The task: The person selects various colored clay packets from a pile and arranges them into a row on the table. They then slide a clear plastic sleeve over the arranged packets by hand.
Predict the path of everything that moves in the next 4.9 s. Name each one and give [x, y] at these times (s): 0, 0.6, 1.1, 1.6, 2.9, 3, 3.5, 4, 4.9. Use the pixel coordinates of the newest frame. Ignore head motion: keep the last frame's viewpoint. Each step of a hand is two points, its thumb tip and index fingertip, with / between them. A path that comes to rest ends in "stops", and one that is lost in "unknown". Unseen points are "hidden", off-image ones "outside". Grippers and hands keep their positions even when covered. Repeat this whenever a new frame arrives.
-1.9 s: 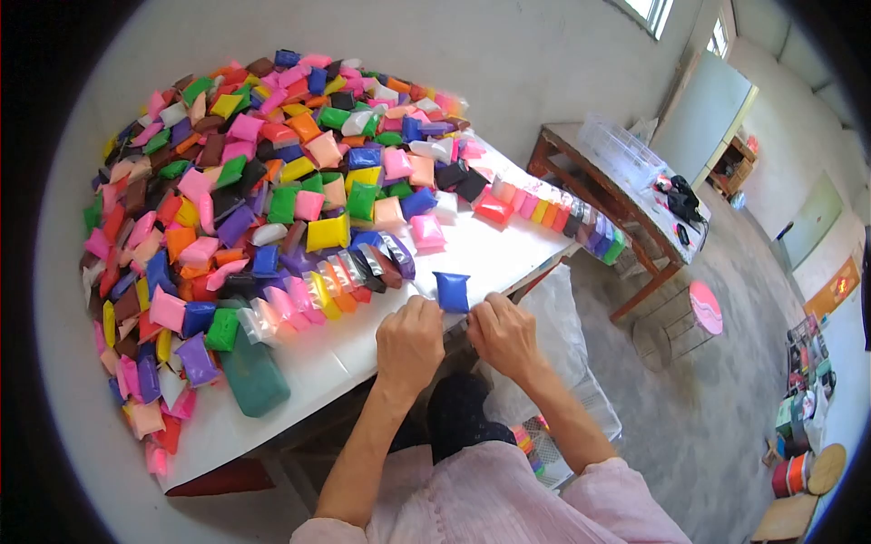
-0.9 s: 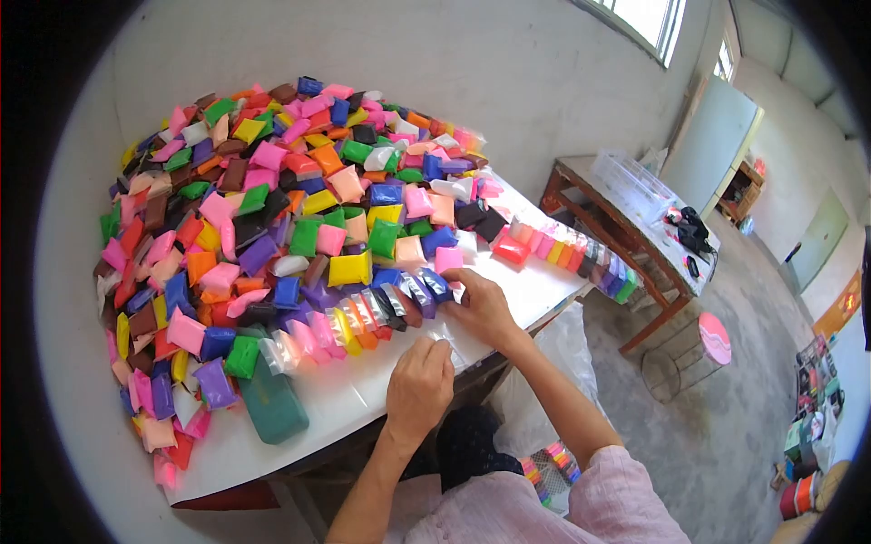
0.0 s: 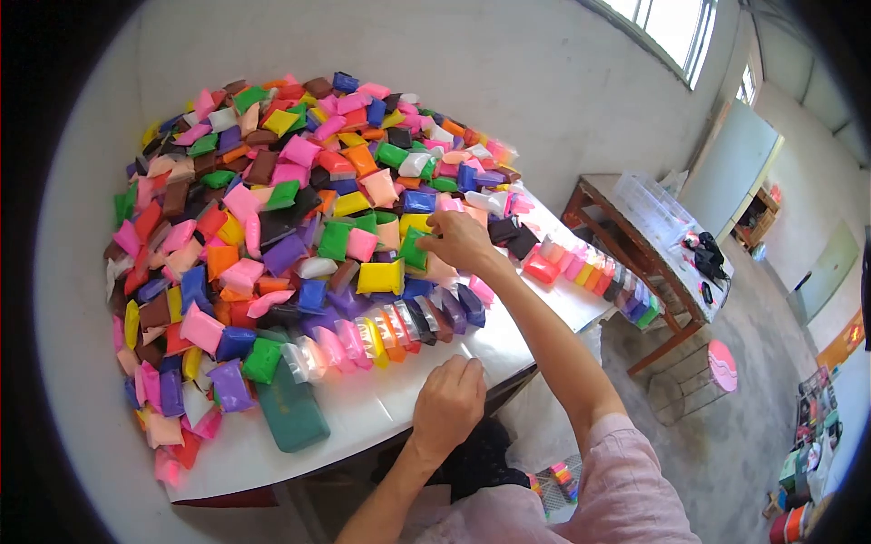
green clay packet: [412, 248] [504, 340] [497, 356] [495, 352] [500, 293] [494, 289] [482, 292] [487, 298] [487, 301]
right hand: [421, 244]/[432, 229] [511, 355]/[517, 339] [504, 377]/[516, 357] [505, 376]/[516, 370] [501, 309]/[492, 276] [496, 305]/[489, 270] [488, 315]/[486, 279] [493, 324]/[497, 283] [509, 326]/[516, 297]

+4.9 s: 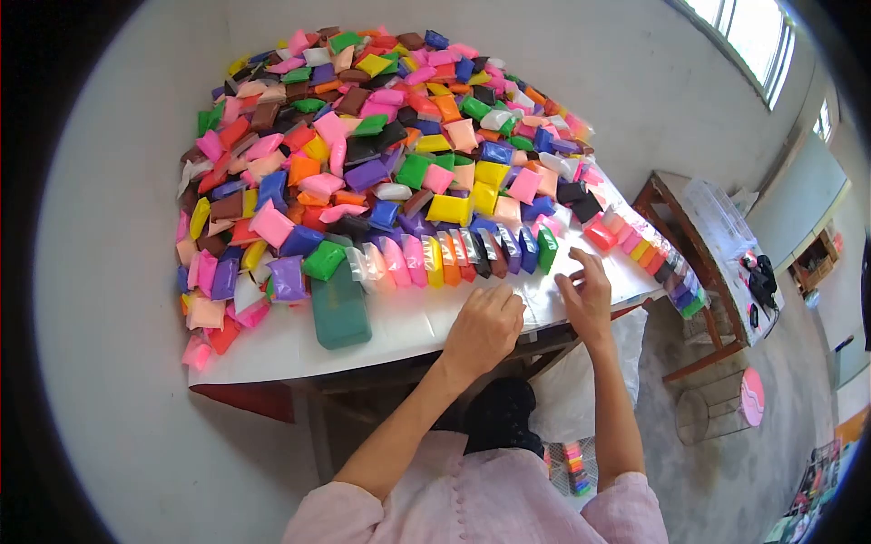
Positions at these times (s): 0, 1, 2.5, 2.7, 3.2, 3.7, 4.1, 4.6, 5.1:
clear plastic sleeve: hidden hidden hidden [604, 347] [636, 372] [692, 386] [685, 381] [612, 443] [541, 407]
large translucent white plastic bag: [578, 381] [613, 370] [605, 379] [614, 376] [618, 374] [628, 383] [617, 389] stops
left hand: [519, 313]/[515, 309] [570, 399]/[560, 386] [535, 428]/[535, 428] [535, 431]/[533, 432] [547, 424]/[542, 425] [573, 447]/[564, 397] [567, 424]/[587, 445] [537, 412]/[542, 418] [513, 379]/[513, 391]
right hand: [561, 277]/[573, 250] [586, 424]/[586, 412] [595, 364]/[597, 359] [599, 341]/[603, 337] [648, 391]/[643, 381] [707, 415]/[718, 409] [704, 407]/[721, 385] [700, 413]/[699, 406] [655, 424]/[655, 410]

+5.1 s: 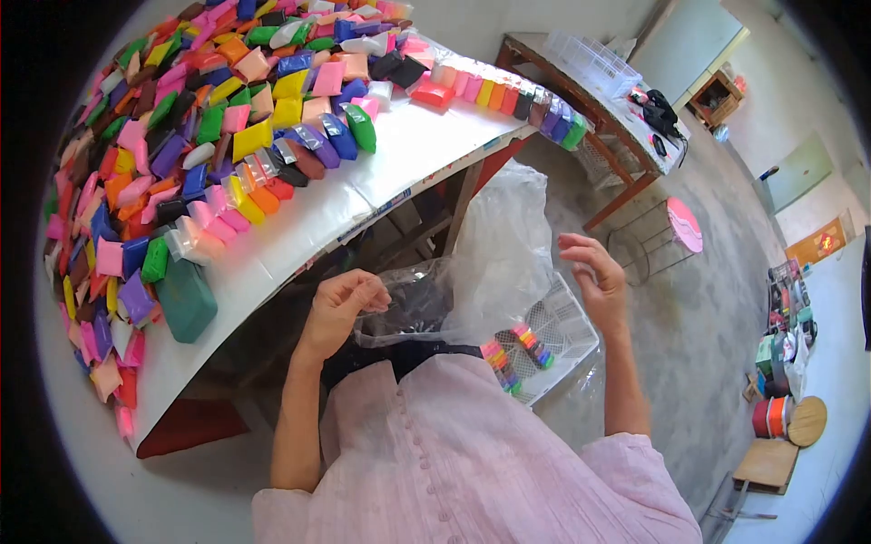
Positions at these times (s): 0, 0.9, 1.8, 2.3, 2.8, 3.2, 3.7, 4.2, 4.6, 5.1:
clear plastic sleeve: [422, 299] [408, 310] [421, 331] [395, 287] [325, 233] [315, 225] [316, 205] [309, 204] [309, 210] [311, 203]
left hand: [374, 281]/[384, 294] [380, 331]/[369, 309] [371, 331]/[359, 323] [269, 306]/[254, 293] [364, 371]/[351, 370] [358, 248]/[314, 220] [291, 242]/[259, 229] [363, 247]/[325, 200] [372, 246]/[341, 195] [364, 226]/[342, 205]
right hand: [575, 272]/[565, 256] [402, 347]/[389, 316] [438, 357]/[431, 323] [486, 261]/[497, 221] [383, 213]/[371, 169] [376, 207]/[366, 165] [371, 204]/[367, 167] [376, 210]/[371, 177] [426, 200]/[437, 166] [401, 160]/[416, 143]

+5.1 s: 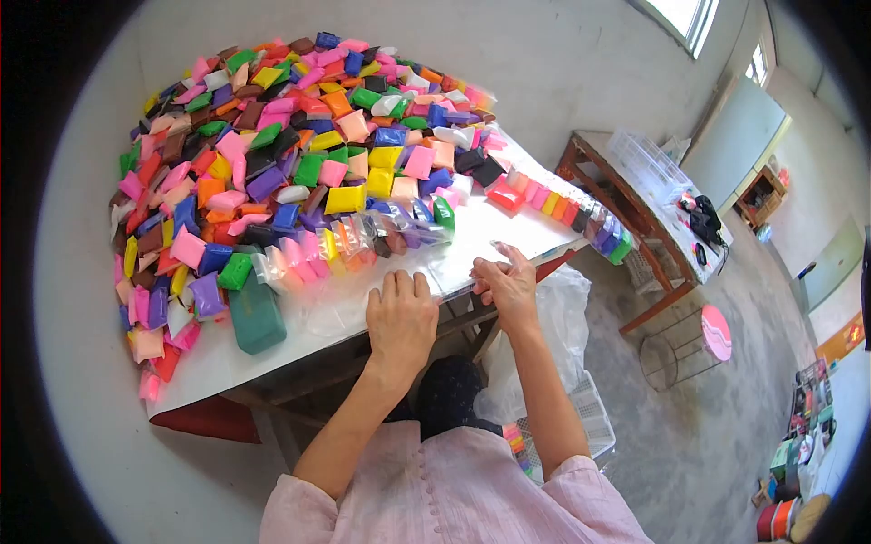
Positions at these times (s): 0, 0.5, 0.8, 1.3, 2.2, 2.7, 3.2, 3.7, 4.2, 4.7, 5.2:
blue clay packet: [423, 216] [423, 216] [423, 216] [423, 216] [503, 236] [560, 252] [486, 285] [492, 237] [485, 230] [495, 230] [493, 224]
green clay packet: [444, 215] [444, 215] [444, 215] hidden hidden [565, 276] [480, 280] [502, 236] [503, 228] [509, 226] [508, 221]
purple clay packet: [401, 219] [401, 219] [401, 219] [401, 219] [424, 222] [582, 245] [511, 288] [487, 253] [483, 245] [486, 237] [483, 229]
clear plastic sleeve: [392, 275] [404, 280] [400, 295] [388, 296] [392, 295] [431, 269] [421, 272] [437, 268] [441, 263] stops
left hand: [433, 305]/[418, 284] [472, 315]/[458, 271] [467, 325]/[459, 271] [468, 323]/[460, 272] [469, 322]/[459, 271] [497, 291]/[479, 251] [486, 294]/[489, 270] [471, 288]/[474, 269] [456, 260]/[458, 248] [466, 255]/[463, 244] [478, 260]/[480, 247]
right hand: [475, 259]/[488, 244] [488, 268]/[491, 239] [529, 262]/[523, 237] [395, 204]/[431, 200] [421, 218]/[439, 195] [593, 246]/[600, 224] [521, 296]/[527, 266] [487, 267]/[512, 245] [476, 259]/[510, 232] [495, 268]/[527, 241] [496, 259]/[525, 240]

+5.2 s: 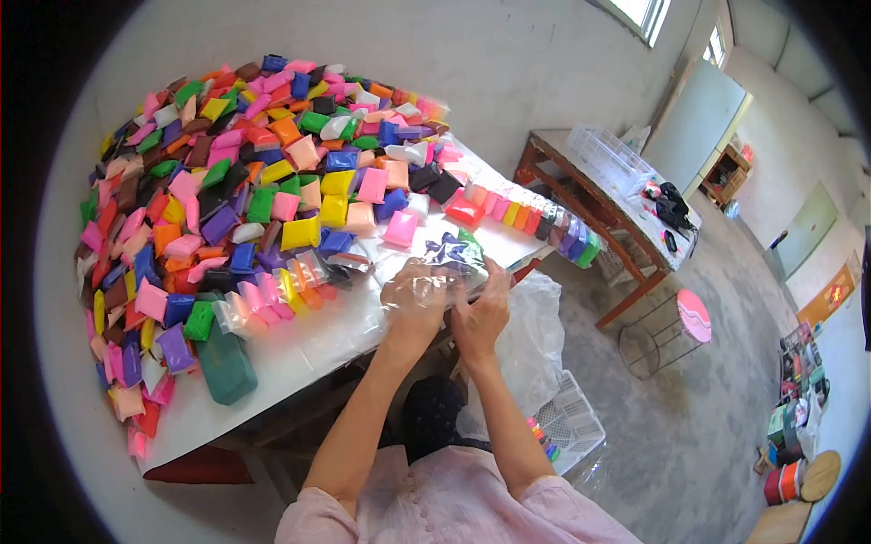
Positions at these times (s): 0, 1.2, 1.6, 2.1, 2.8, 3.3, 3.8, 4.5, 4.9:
blue clay packet: [452, 246] [485, 236] [472, 234] [466, 227] stops
green clay packet: [468, 241] [504, 231] [490, 227] [482, 223] stops
purple clay packet: [441, 254] [475, 240] [460, 238] stops
brown clay packet: [348, 262] [348, 262] [348, 262] [348, 262] [351, 253] [409, 280] [479, 312] [454, 250] [453, 245]
clear plastic sleeve: [408, 287] [432, 267] [421, 262] [418, 263] [425, 273] [419, 274] [419, 265] [411, 262] [408, 262]
left hand: [440, 284]/[441, 270] [479, 265]/[472, 260] [458, 253]/[450, 244] [450, 256]/[451, 241] [471, 278]/[457, 240] [465, 270]/[456, 244] [448, 239]/[451, 243] [450, 252]/[441, 231] [454, 264]/[450, 245]
right hand: [459, 281]/[487, 258] [482, 261]/[517, 247] [470, 262]/[507, 248] [475, 261]/[480, 254] [357, 252]/[351, 240] [357, 239]/[356, 236] [491, 320]/[499, 308] [454, 260]/[469, 263] [454, 255]/[469, 256]

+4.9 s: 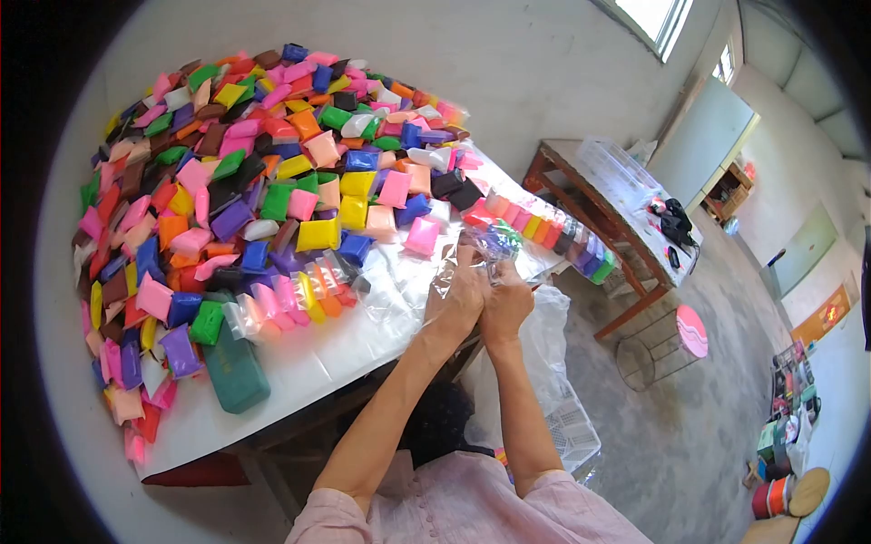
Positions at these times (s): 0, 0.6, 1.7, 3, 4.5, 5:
bunch of orange, red and black clay packets: [335, 284] [335, 284] [321, 261] [477, 273] [452, 262] hidden
clear plastic sleeve: [431, 272] [409, 301] [443, 274] [432, 283] [422, 281] [370, 315]
left hand: [480, 276]/[475, 256] [484, 280]/[484, 271] [474, 279]/[476, 268] [465, 289]/[456, 256] [445, 284]/[424, 256] [450, 283]/[426, 256]
right hand: [478, 267]/[491, 268] [361, 254]/[378, 240] [316, 264]/[350, 251] [472, 273]/[486, 268] [456, 291]/[473, 273] [330, 298]/[347, 275]

